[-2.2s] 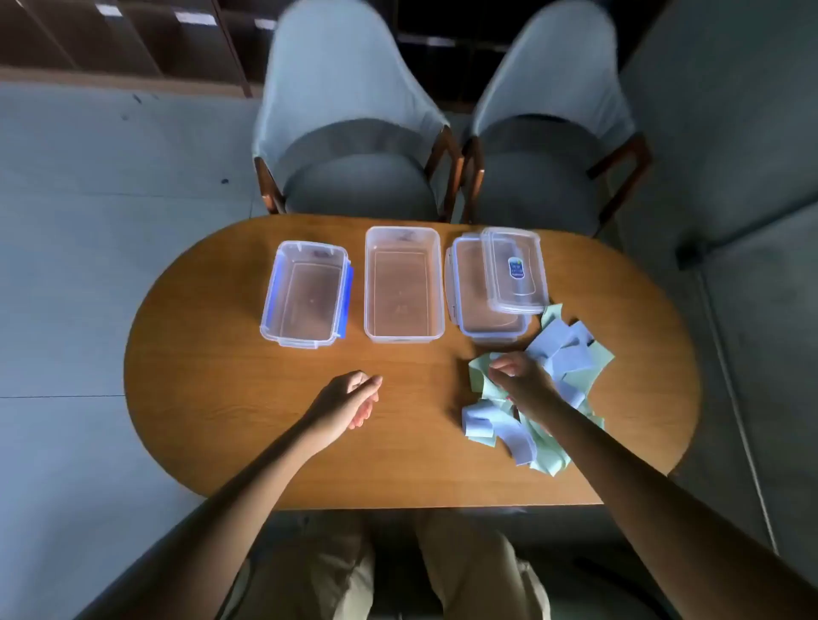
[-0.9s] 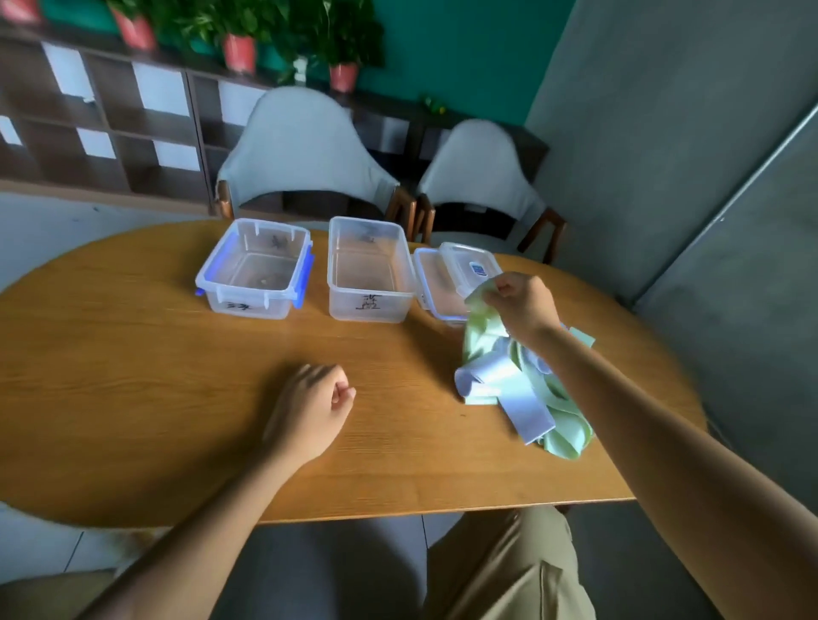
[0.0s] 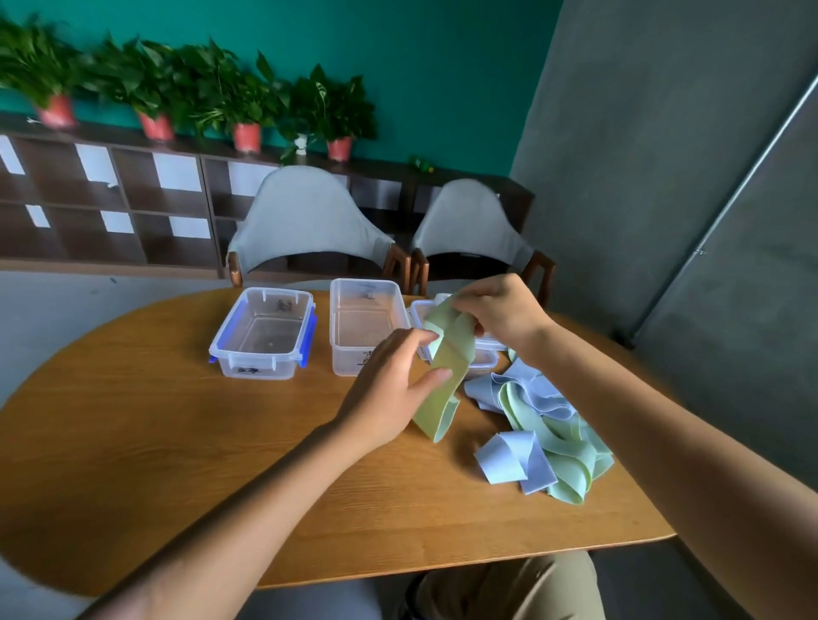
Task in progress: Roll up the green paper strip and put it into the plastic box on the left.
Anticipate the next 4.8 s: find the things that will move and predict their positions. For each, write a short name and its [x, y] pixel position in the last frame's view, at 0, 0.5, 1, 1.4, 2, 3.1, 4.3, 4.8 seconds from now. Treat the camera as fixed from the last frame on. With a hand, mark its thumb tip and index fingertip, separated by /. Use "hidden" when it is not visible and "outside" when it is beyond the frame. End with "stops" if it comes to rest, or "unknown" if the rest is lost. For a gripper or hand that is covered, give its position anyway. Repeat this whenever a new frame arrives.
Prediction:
green paper strip: [446, 371] [424, 380] [360, 389] [327, 382] [311, 422] [328, 465] [322, 467] [321, 462]
left hand: [446, 371]/[437, 339] [430, 342]/[428, 348] [385, 298]/[381, 288] [322, 288]/[314, 290] [311, 312]/[288, 312] [303, 432]/[306, 419] [330, 559]/[315, 564] [318, 559]/[315, 553]
right hand: [457, 304]/[448, 313] [431, 312]/[446, 340] [426, 298]/[364, 317] [338, 398]/[333, 397] [305, 474]/[307, 441] [350, 528]/[353, 493] [354, 554]/[360, 551] [360, 537]/[363, 543]

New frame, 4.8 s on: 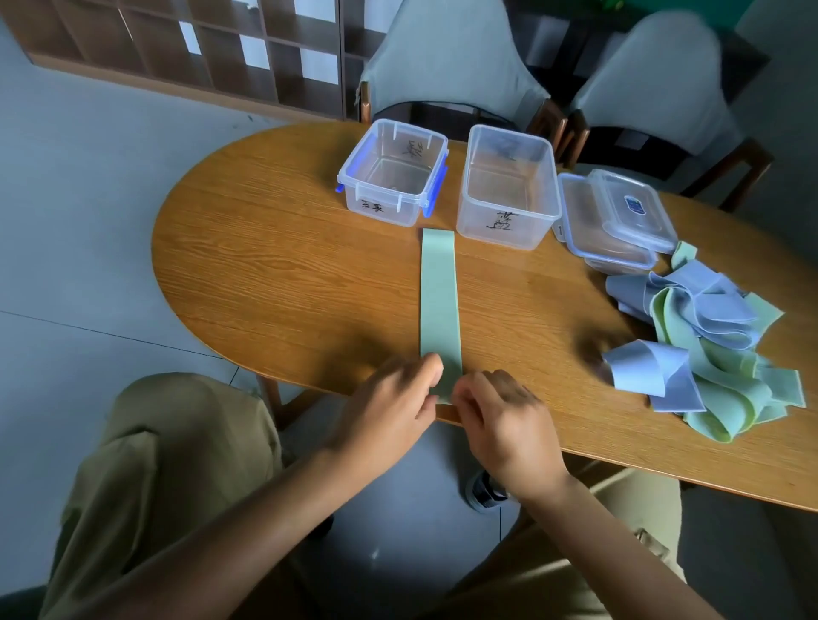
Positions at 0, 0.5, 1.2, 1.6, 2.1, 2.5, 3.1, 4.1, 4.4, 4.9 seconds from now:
green paper strip: [440, 311] [442, 317] [440, 309] [440, 295] [440, 281] [443, 264] [436, 273] [442, 277] [442, 276] [443, 283]
left hand: [422, 397]/[422, 389] [433, 393]/[423, 406] [432, 380]/[417, 378] [424, 370]/[421, 365] [415, 324]/[420, 319] [416, 286]/[422, 284] [404, 286]/[420, 277] [426, 323]/[433, 306] [432, 323]/[426, 292] [414, 342]/[405, 293]
right hand: [465, 391]/[467, 397] [464, 401]/[465, 408] [461, 385]/[466, 378] [458, 374]/[459, 361] [463, 337]/[462, 325] [469, 304]/[465, 290] [474, 269]/[482, 247] [472, 319]/[467, 307] [462, 331]/[463, 306] [457, 352]/[453, 322]

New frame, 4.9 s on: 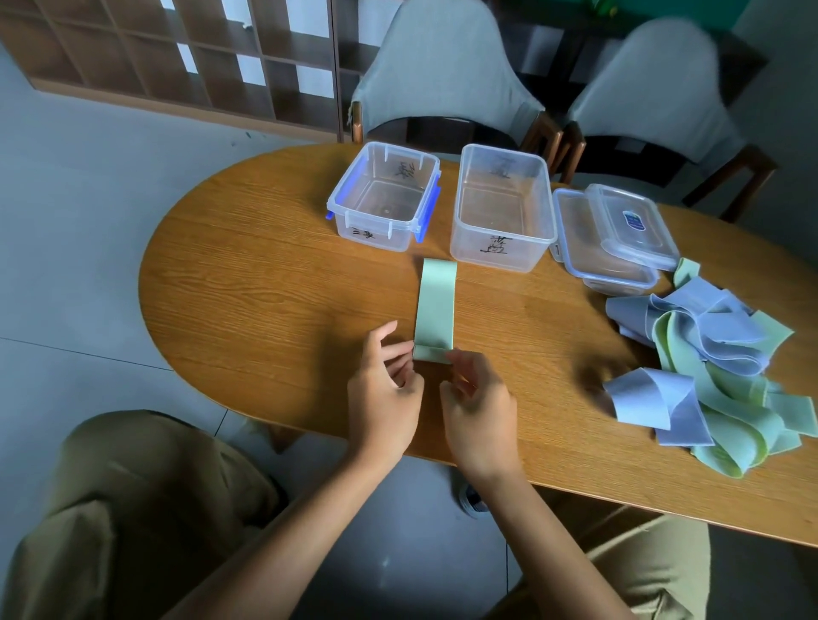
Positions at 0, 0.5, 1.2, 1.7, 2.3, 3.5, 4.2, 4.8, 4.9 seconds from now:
green paper strip: [435, 314] [430, 327] [430, 307] [429, 301] [429, 342] [429, 342] [430, 328] [434, 321] [435, 319]
left hand: [406, 377]/[396, 326] [391, 404]/[408, 356] [411, 368]/[419, 322] [419, 342]/[416, 325] [411, 381]/[408, 367] [386, 403]/[413, 359] [392, 369]/[417, 331] [400, 354]/[426, 307] [405, 347]/[426, 300]
right hand: [450, 386]/[445, 355] [449, 411]/[444, 371] [440, 350]/[445, 321] [439, 325]/[440, 305] [472, 381]/[460, 362] [458, 395]/[444, 359] [452, 385]/[448, 350] [459, 360]/[458, 324] [464, 359]/[460, 324]

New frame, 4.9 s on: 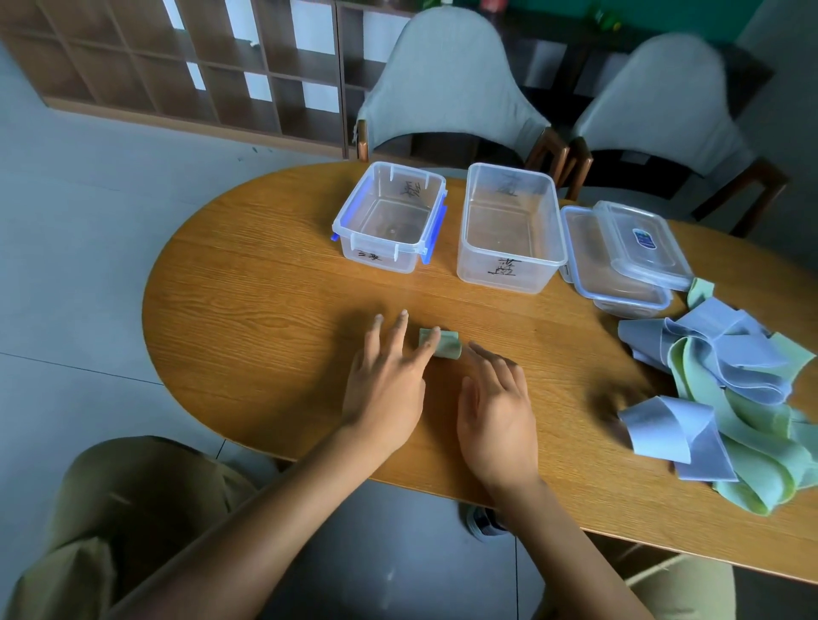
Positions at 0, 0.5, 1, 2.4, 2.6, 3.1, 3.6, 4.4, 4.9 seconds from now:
green paper strip: [444, 344] [445, 333] [437, 317] [410, 338] [413, 328] [389, 213] [364, 233] [354, 236] [352, 237]
left hand: [413, 373]/[434, 324] [434, 349]/[427, 318] [431, 340]/[416, 314] [418, 351]/[414, 338] [422, 343]/[413, 331] [383, 335]/[361, 298] stops
right hand: [474, 386]/[469, 350] [468, 366]/[463, 327] [454, 343]/[451, 301] [421, 336]/[407, 311] [430, 330]/[407, 312] [404, 205]/[393, 196] [371, 226]/[357, 214] [358, 228]/[348, 218] [357, 223]/[348, 212]

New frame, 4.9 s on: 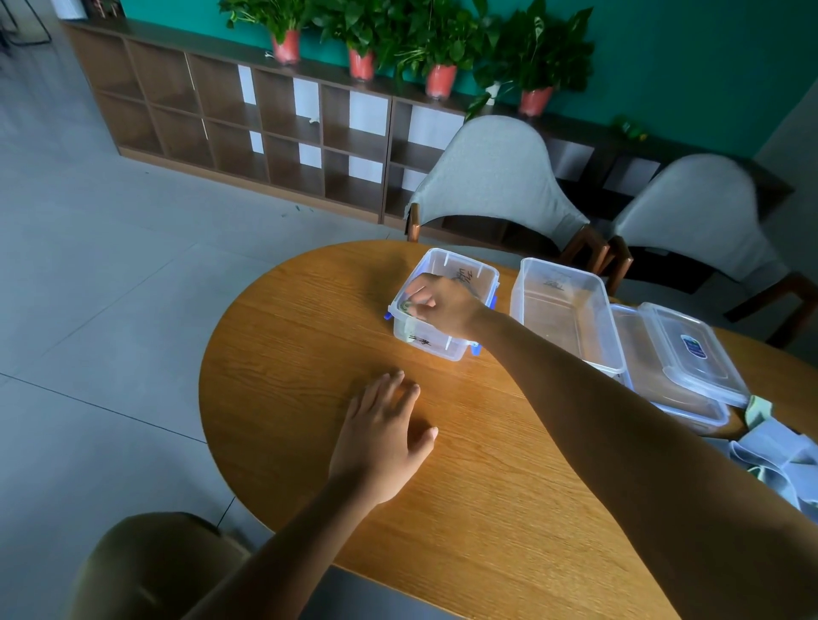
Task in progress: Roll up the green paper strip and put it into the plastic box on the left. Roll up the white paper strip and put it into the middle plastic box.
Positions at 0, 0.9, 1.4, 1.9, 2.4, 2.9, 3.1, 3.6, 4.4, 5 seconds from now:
bluish-white paper strip: [775, 441] [775, 441] [775, 441] [799, 446] [755, 409] [750, 385] [681, 418] [587, 381] [490, 467] [490, 464]
left hand: [434, 424]/[416, 379] [431, 425]/[413, 384] [434, 425]/[413, 382] [481, 441]/[468, 414] [581, 445]/[571, 428] [766, 362]/[735, 322] [783, 349]/[755, 366] [634, 265]/[626, 283] [500, 379]/[509, 379] [479, 394]/[490, 366]
right hand: [415, 308]/[408, 297] [471, 321]/[457, 317] [600, 446]/[585, 439] [736, 444]/[745, 434] [816, 420]/[797, 420] outside [808, 348]/[787, 349] [601, 424]/[593, 401] [505, 548]/[514, 488] [516, 567]/[528, 529]

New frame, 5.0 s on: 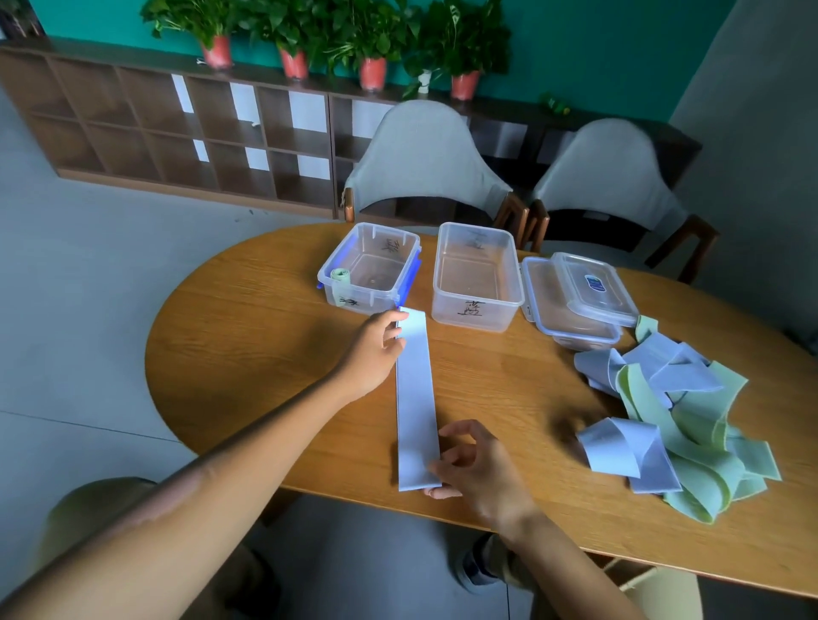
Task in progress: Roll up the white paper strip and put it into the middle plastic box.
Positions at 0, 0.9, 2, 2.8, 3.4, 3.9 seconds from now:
bluish-white paper strip: [415, 398] [408, 418] [407, 410] [409, 413] [410, 402] [409, 378]
left hand: [398, 338]/[407, 314] [407, 495]/[402, 491] [393, 489]/[394, 489] [403, 494]/[398, 497] [407, 475]/[396, 476] [401, 435]/[395, 422]
right hand: [429, 465]/[440, 436] [433, 501]/[434, 493] [441, 486]/[442, 501] [436, 501]/[439, 501] [432, 477]/[438, 469] [426, 435]/[434, 421]

